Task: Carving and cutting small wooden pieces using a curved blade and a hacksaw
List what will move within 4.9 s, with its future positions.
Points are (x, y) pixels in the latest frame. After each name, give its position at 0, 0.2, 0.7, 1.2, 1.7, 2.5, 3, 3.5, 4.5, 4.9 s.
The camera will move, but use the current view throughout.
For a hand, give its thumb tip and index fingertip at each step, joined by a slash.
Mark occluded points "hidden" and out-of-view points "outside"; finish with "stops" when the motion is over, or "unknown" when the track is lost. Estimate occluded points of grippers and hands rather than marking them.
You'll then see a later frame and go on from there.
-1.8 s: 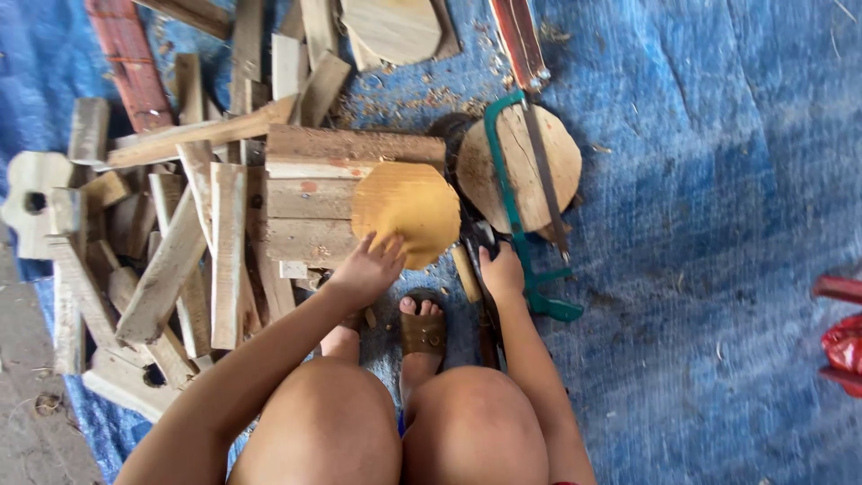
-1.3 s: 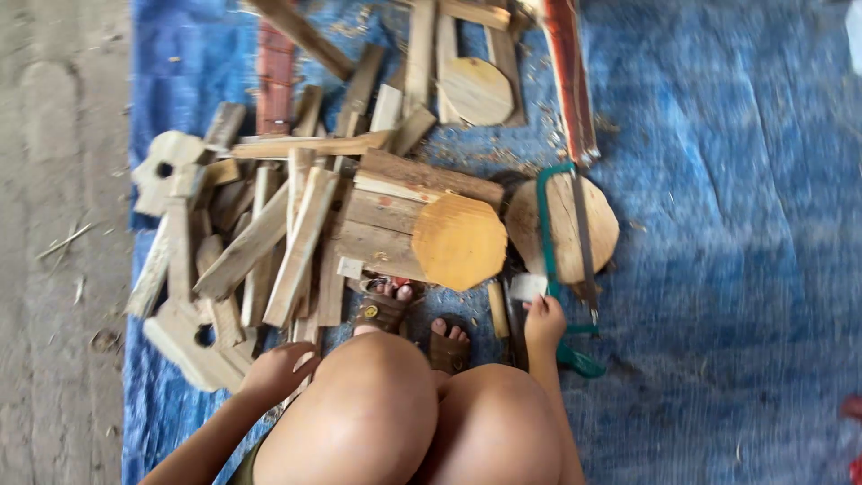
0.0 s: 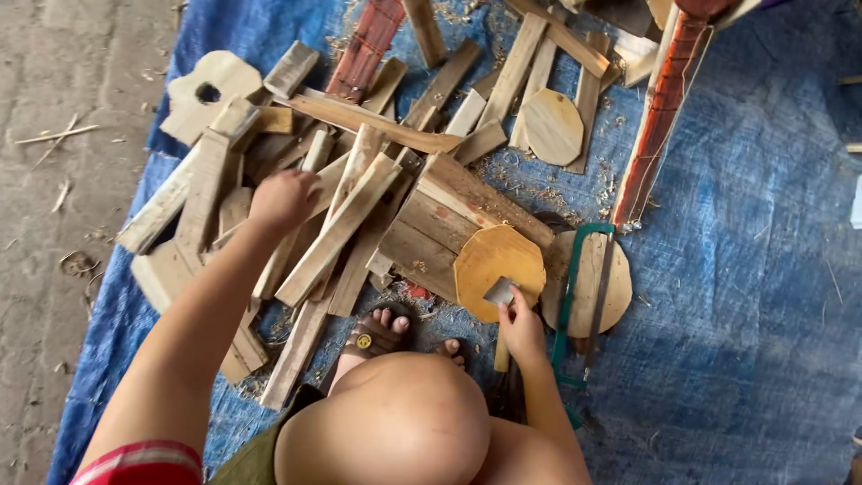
small piece of sandpaper: (501, 292) (499, 290) (492, 285) (493, 283) (492, 282) (491, 283) (545, 281) (531, 274) (499, 278) (517, 278)
wooden slat with brown bark patches: (343, 186) (343, 186) (343, 186) (354, 186) (364, 180) (385, 180) (530, 265) (507, 297) (492, 302) (490, 306)
left hand: (322, 195)/(320, 184) (324, 152)/(323, 134) (376, 135)/(366, 134) (380, 152)/(372, 137) (400, 166)/(388, 127) (409, 129)/(408, 105) (467, 219)/(468, 197) (470, 311)/(450, 276) (460, 320)/(434, 287) (456, 319)/(439, 284)
right hand: (501, 306)/(510, 286) (492, 305)/(511, 289) (468, 305)/(493, 278) (469, 304)/(493, 277) (470, 304)/(493, 278) (475, 301)/(491, 278) (550, 298)/(555, 287) (524, 289)/(526, 276) (491, 301)/(493, 291) (507, 293)/(510, 280)

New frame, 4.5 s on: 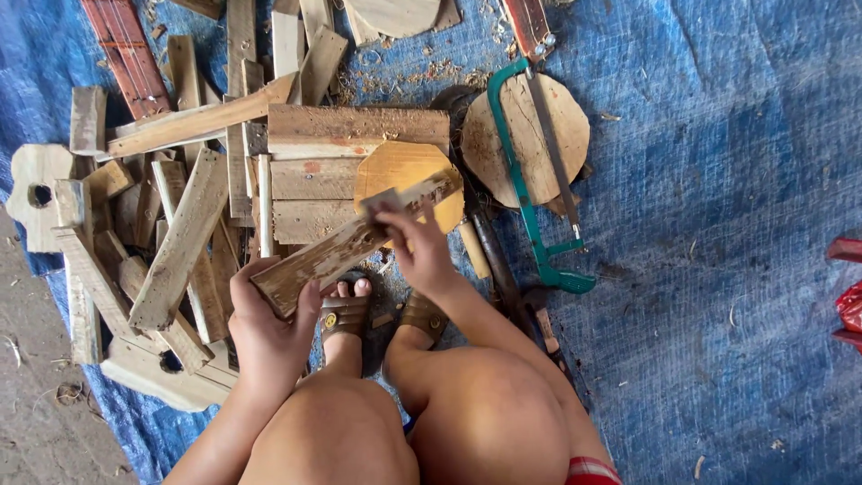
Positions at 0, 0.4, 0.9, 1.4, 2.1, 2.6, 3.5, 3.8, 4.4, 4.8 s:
small piece of sandpaper: (382, 203) (403, 192) (385, 200) (379, 207) (443, 197) (446, 184) (385, 206) (440, 175) (426, 186) (427, 186)
wooden slat with brown bark patches: (353, 242) (349, 248) (360, 255) (358, 263) (351, 257) (359, 245) (337, 238) (345, 239) (349, 246) (349, 248)
left hand: (320, 282)/(269, 266) (313, 285)/(267, 263) (324, 304)/(296, 275) (319, 322)/(300, 289) (307, 310)/(277, 279) (332, 304)/(293, 262) (293, 278)/(255, 268) (308, 283)/(264, 271) (329, 293)/(292, 283) (328, 295)/(294, 284)
right hand: (392, 231)/(381, 221) (404, 213)/(394, 199) (397, 228)/(388, 216) (393, 229)/(385, 219) (451, 212)/(447, 201) (458, 201)/(459, 179) (389, 237)/(380, 234) (444, 197)/(438, 185) (427, 210)/(419, 200) (426, 210)/(422, 205)

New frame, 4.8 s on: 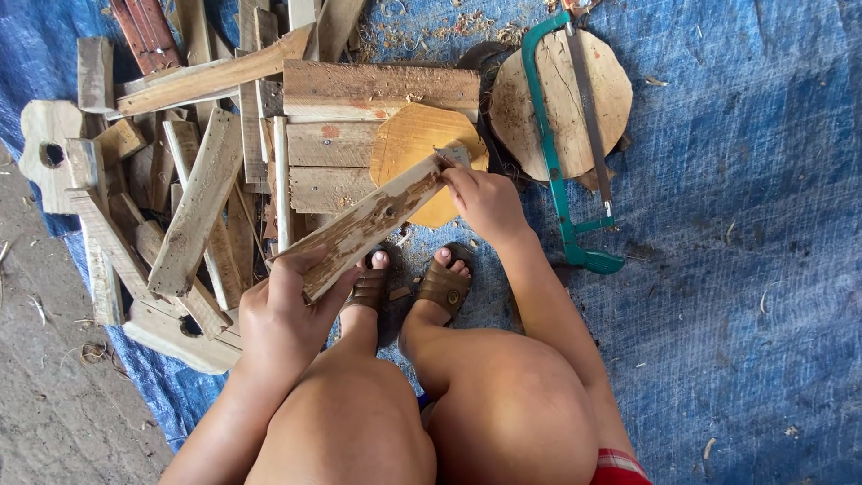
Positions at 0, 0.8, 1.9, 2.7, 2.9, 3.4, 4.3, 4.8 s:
right hand: (451, 181)/(447, 176) (443, 168)/(442, 158) stops

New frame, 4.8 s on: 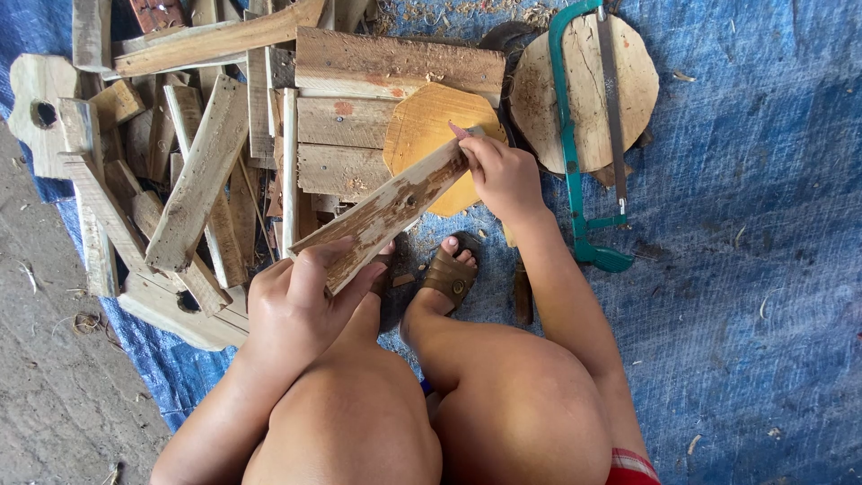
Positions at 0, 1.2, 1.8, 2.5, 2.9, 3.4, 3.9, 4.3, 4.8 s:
small piece of sandpaper: (466, 132) (471, 131) (469, 127) (492, 126) (485, 139) (445, 156) (440, 154) (455, 161) (484, 155)
wooden slat with brown bark patches: (385, 210) (387, 210) (385, 209) (392, 209) (387, 215) (375, 224) (379, 223) (388, 218) (388, 213)
left hand: (373, 264)/(342, 247) (375, 264)/(344, 243) (371, 266)/(342, 243) (371, 270)/(345, 247) (356, 265)/(335, 256) (352, 262)/(329, 261) (358, 262)/(332, 261) (363, 263)/(329, 255) (354, 261)/(326, 243)
right hand: (467, 151)/(464, 146) (462, 153)/(461, 145) (468, 147)/(471, 146) (497, 142)/(502, 114) (484, 166)/(485, 145) (460, 181)/(449, 172) (447, 186)/(432, 176) (472, 190)/(459, 176) (491, 180)/(484, 182)

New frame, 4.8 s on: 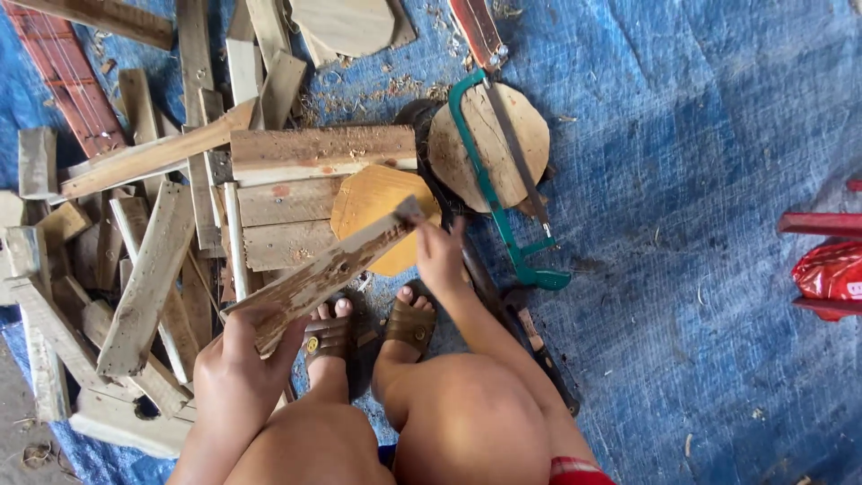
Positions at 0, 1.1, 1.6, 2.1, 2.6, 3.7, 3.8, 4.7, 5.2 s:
small piece of sandpaper: (409, 210) (407, 214) (433, 208) (437, 203) (436, 203) (478, 205) (498, 206) (542, 173) (542, 173)
dark curved blade: (447, 213) (447, 213) (447, 213) (447, 213) (447, 213) (447, 213) (447, 213) (456, 200) (480, 184)
left hand: (298, 322)/(268, 311) (304, 329)/(261, 308) (308, 326)/(263, 308) (313, 324)/(270, 303) (314, 323)/(274, 301) (278, 324)/(268, 303) (261, 318)/(248, 299) (264, 337)/(239, 308) (272, 341)/(202, 284)
right hand: (420, 230)/(415, 233) (425, 236)/(416, 223) (445, 229)/(442, 215) (441, 227)/(437, 213) (436, 223)/(430, 208) (483, 211)/(477, 209) (497, 214)/(499, 209) (454, 246)/(466, 248) (460, 241)/(462, 248)

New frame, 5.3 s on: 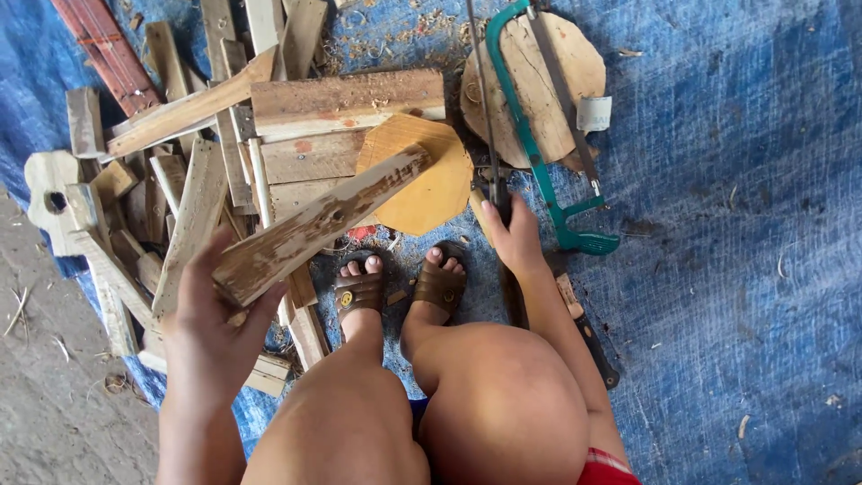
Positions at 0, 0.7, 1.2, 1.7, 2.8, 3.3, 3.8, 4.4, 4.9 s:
wooden slat with brown bark patches: (323, 221) (334, 221) (338, 227) (339, 229) (327, 240) (214, 246) (241, 222) stops
dark curved blade: (488, 121) (358, 218) (361, 222) (366, 222) (362, 200) (297, 216) (256, 239) (277, 218) (278, 208)
left hand: (277, 292)/(223, 236) (304, 283)/(252, 263) (309, 287)/(258, 264) (324, 301)/(271, 272) (290, 319)/(243, 300) (127, 366)/(122, 357) (247, 313)/(235, 306) (147, 333)/(145, 332) (176, 316)/(154, 323)
right hand: (486, 204)/(491, 205) (452, 272)/(458, 267) (451, 284)/(455, 275) (451, 286)/(453, 266) (470, 234)/(484, 235) (476, 228)/(488, 225) (474, 228)/(484, 229) (481, 225)/(491, 232) (480, 225)/(490, 234)

